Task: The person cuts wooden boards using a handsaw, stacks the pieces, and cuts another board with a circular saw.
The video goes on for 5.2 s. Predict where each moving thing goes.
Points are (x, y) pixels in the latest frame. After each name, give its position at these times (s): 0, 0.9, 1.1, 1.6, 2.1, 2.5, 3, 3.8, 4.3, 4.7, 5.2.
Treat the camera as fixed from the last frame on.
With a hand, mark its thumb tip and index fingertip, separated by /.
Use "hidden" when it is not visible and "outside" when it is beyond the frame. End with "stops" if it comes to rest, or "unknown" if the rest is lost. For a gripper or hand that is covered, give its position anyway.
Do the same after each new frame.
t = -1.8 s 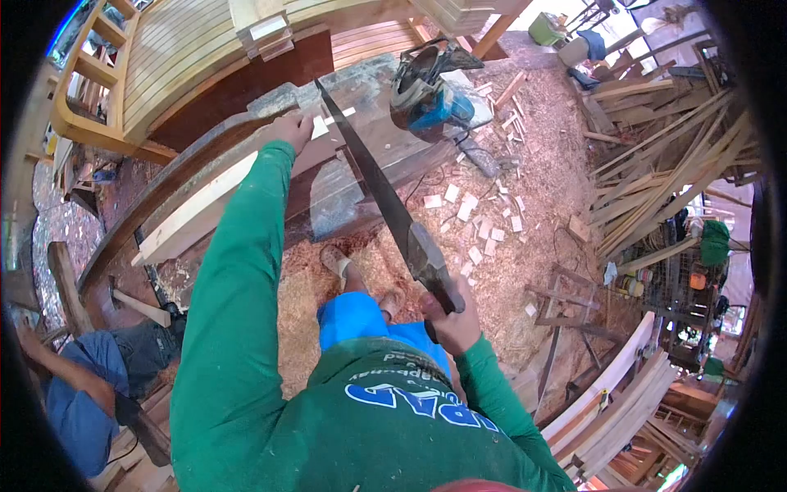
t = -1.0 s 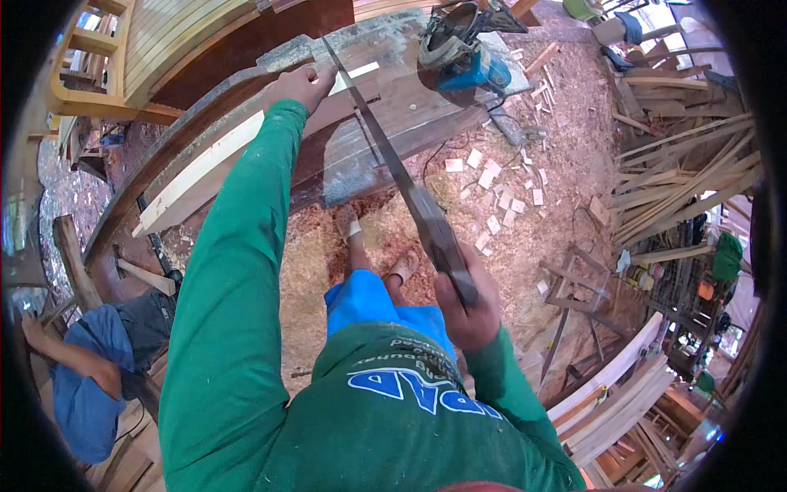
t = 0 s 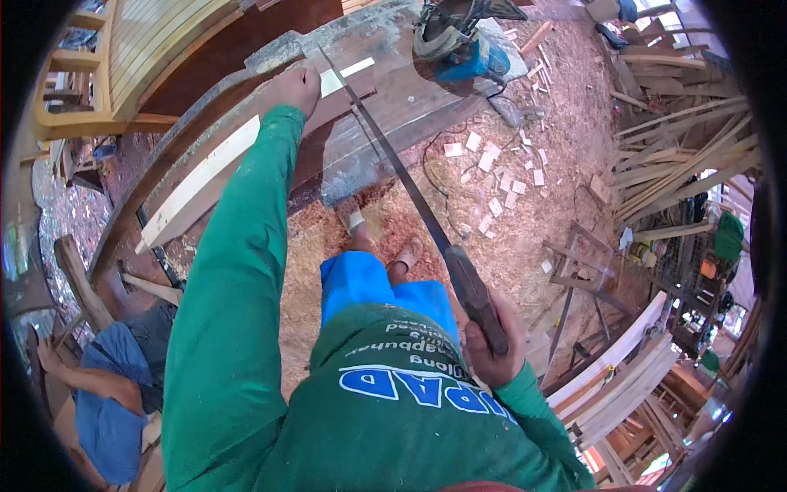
handsaw with dark wooden handle: (421, 207) (258, 91) (215, 98) (199, 98) (276, 201) (218, 105) (265, 191) (232, 120) (270, 196) (218, 89) (232, 109)
long pale wooden board with tenon ends: (241, 149) (185, 155) (167, 154) (167, 152) (166, 148) (169, 142) (169, 141) (173, 133) (178, 131) stops
left hand: (315, 68)/(307, 76) (229, 128)/(223, 90) (208, 127)/(200, 93) (206, 123)/(196, 103) (205, 124)/(197, 104) (210, 123)/(198, 104) stops
right hand: (470, 319)/(478, 277) (297, 157)/(313, 129) (241, 154)/(254, 124) (214, 157)/(236, 120) (318, 310)/(331, 268) (236, 160)/(248, 129) (294, 288)/(300, 238) (253, 185)/(261, 146) (305, 320)/(318, 271) (229, 146)/(244, 118) (242, 166)/(260, 134)

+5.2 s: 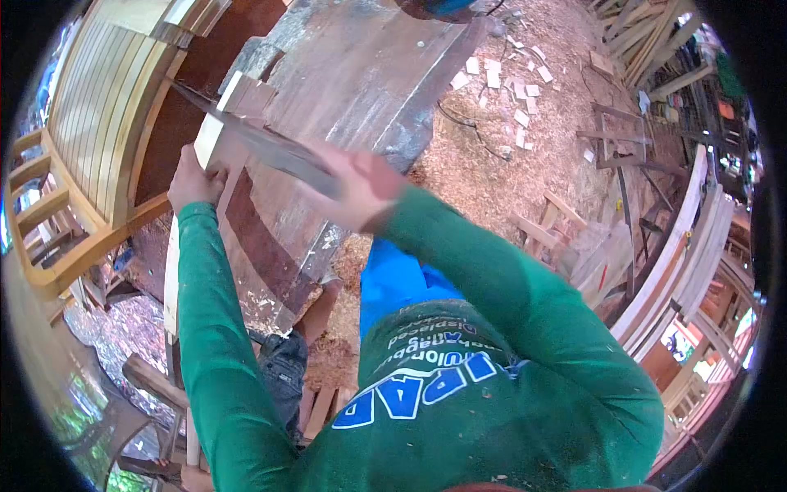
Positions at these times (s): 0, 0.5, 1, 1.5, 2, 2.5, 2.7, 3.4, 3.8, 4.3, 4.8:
handsaw with dark wooden handle: (250, 133) (338, 193) (281, 154) (225, 115) (280, 147) (239, 125) (295, 133) (235, 118) (221, 112) (230, 118) (250, 129)
right hand: (302, 190)/(301, 144) (432, 289)/(430, 234) (356, 225)/(341, 172) (303, 173)/(286, 127) (384, 225)/(357, 166) (322, 193)/(302, 141) (379, 209)/(353, 151) (326, 187)/(300, 130) (311, 169)/(280, 122) (314, 184)/(295, 130) (339, 197)/(317, 143)

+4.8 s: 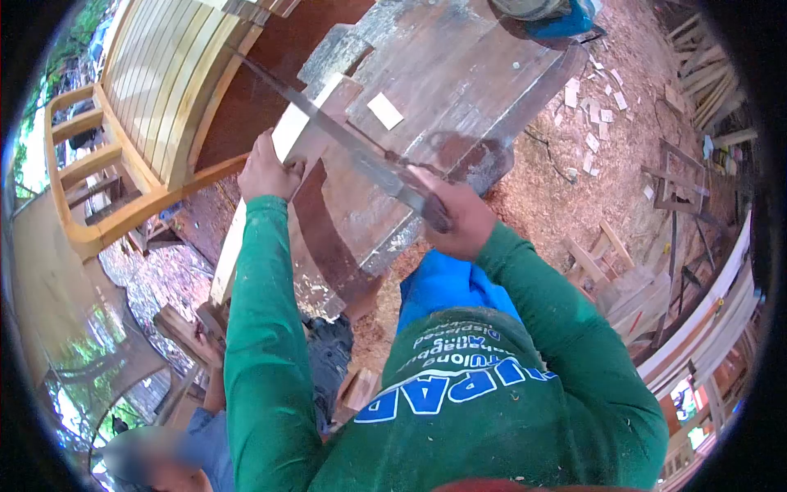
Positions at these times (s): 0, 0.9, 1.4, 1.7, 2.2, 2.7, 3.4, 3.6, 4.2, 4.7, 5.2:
handsaw with dark wooden handle: (341, 137) (528, 210) (576, 156) (570, 103) (543, 81) (536, 85) (536, 108) (529, 102) (529, 92) (527, 93) (522, 95)
long pale wooden board with tenon ends: (258, 180) (252, 212) (250, 217) (253, 219) (250, 229) (280, 240) (317, 223) (310, 228) (305, 226) (280, 210) (259, 200)
small pale rectangular wood offcut: (385, 111) (385, 111) outside outside outside stops
left hand: (300, 159)/(272, 137) (293, 162)/(269, 144) (268, 203)/(249, 189) (272, 204)/(246, 192) (267, 218)/(243, 204) (301, 242)/(278, 211) (337, 263)/(319, 202) (333, 271)/(317, 203) (308, 259)/(313, 197) (294, 220)/(270, 189) (264, 216)/(241, 188)
right hand: (423, 222)/(411, 166) (630, 313)/(629, 282) (636, 272)/(637, 236) (634, 225)/(640, 195) (613, 191)/(619, 156) (599, 203)/(608, 160) (586, 229)/(597, 175) (585, 232)/(598, 176) (592, 222)/(601, 173) (592, 211)/(598, 174) (590, 228)/(598, 177)

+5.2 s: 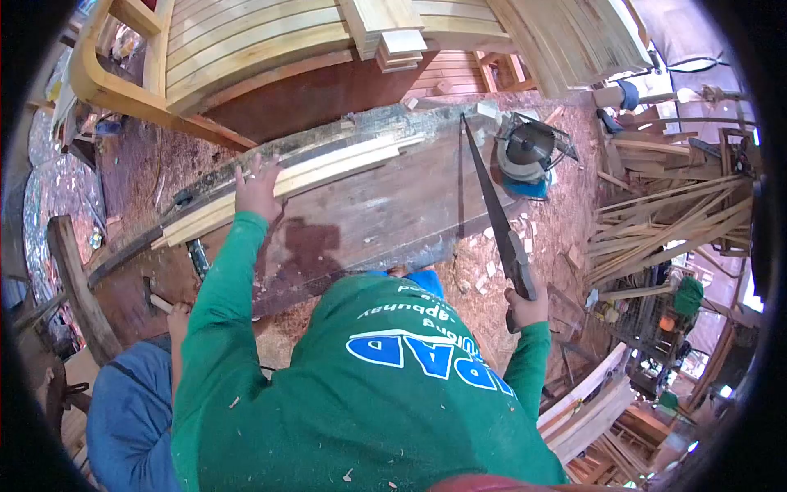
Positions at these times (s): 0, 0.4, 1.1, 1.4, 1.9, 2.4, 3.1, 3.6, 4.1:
handsaw with dark wooden handle: (497, 218) (496, 220) (490, 220) (498, 224) (471, 218) (451, 248) (446, 256) (444, 263) (444, 262)
left hand: (276, 198)/(277, 164) (275, 192)/(278, 166) (276, 194)/(277, 168) (304, 188)/(312, 150) (365, 167)/(378, 133) (363, 172)/(380, 139) (354, 165)/(380, 135) (357, 167)/(374, 138) (357, 167)/(370, 133)
right hand: (507, 294)/(517, 270) (507, 291)/(514, 271) (499, 295)/(508, 272) (501, 284)/(511, 272) (487, 304)/(496, 283) (469, 318)/(480, 294) (463, 324)/(476, 295) (460, 330)/(473, 302) (463, 334)/(475, 306)

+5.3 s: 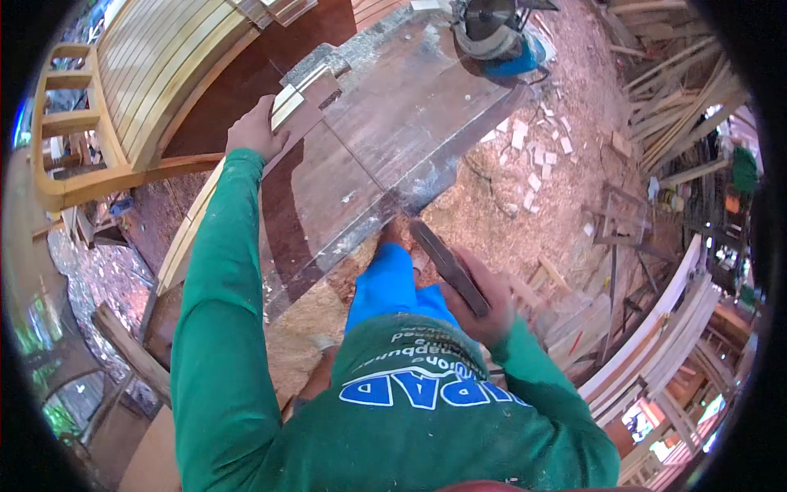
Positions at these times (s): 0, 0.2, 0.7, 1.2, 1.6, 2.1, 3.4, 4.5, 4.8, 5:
handsaw with dark wooden handle: (381, 188) (374, 174) (385, 161) (361, 148) (334, 124) (448, 124) (465, 88) (456, 70) (444, 75) (449, 77)
long pale wooden board with tenon ends: (230, 169) (233, 163) (236, 159) (232, 160) (231, 162) (213, 197) (122, 201) (249, 254) (245, 238) (242, 233)
left hand: (287, 132)/(275, 102) (285, 129)/(273, 99) (286, 131)/(273, 100) (288, 129)/(271, 99) (287, 128)/(273, 101) (279, 135)/(267, 109) (165, 247)/(140, 247) (242, 248)/(250, 255) (237, 227)/(245, 242) (226, 223)/(246, 234)
right hand: (446, 289)/(456, 249) (423, 261)/(430, 215) (438, 250)/(442, 202) (420, 227)/(419, 181) (392, 210)/(387, 157) (499, 214)/(506, 187) (549, 148)/(546, 131) (562, 132)/(564, 127) (555, 137)/(558, 130) (554, 139)/(556, 130)

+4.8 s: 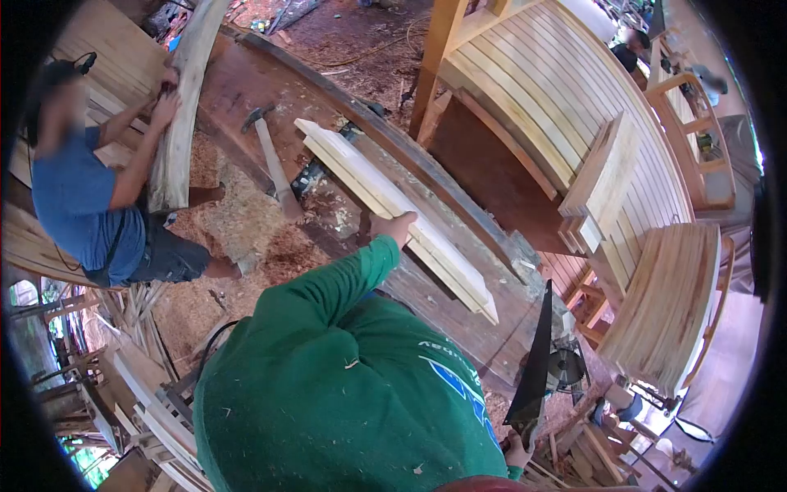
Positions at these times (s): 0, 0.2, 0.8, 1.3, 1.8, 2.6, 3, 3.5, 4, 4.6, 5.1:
handsaw with dark wooden handle: (534, 369) (533, 371) (529, 372) (520, 386) (519, 385) (500, 375) (490, 365) (461, 388) (489, 352) (509, 329) (521, 318)
long pale wooden board with tenon ends: (397, 215) (403, 214) (413, 204) (427, 216) (452, 206) (457, 213) (463, 216) (462, 218) (466, 218) stops
left hand: (412, 214)/(389, 210) (419, 205)/(397, 211) (434, 247)/(419, 237) (418, 216)/(439, 209) (434, 204)/(457, 194) (493, 264)/(526, 268) (490, 258)/(523, 261) (490, 261)/(522, 262) (491, 260)/(524, 261) (489, 259)/(512, 247) (490, 260)/(512, 248)
right hand: (513, 431)/(516, 431) (511, 431)/(515, 430) (504, 428)/(511, 424) (490, 430)/(502, 425) (488, 425)/(504, 419) (456, 425)/(479, 421) (451, 407)/(475, 401) (416, 435)/(443, 430) (447, 393)/(470, 388) (475, 360)/(495, 354) (488, 343)/(505, 335)

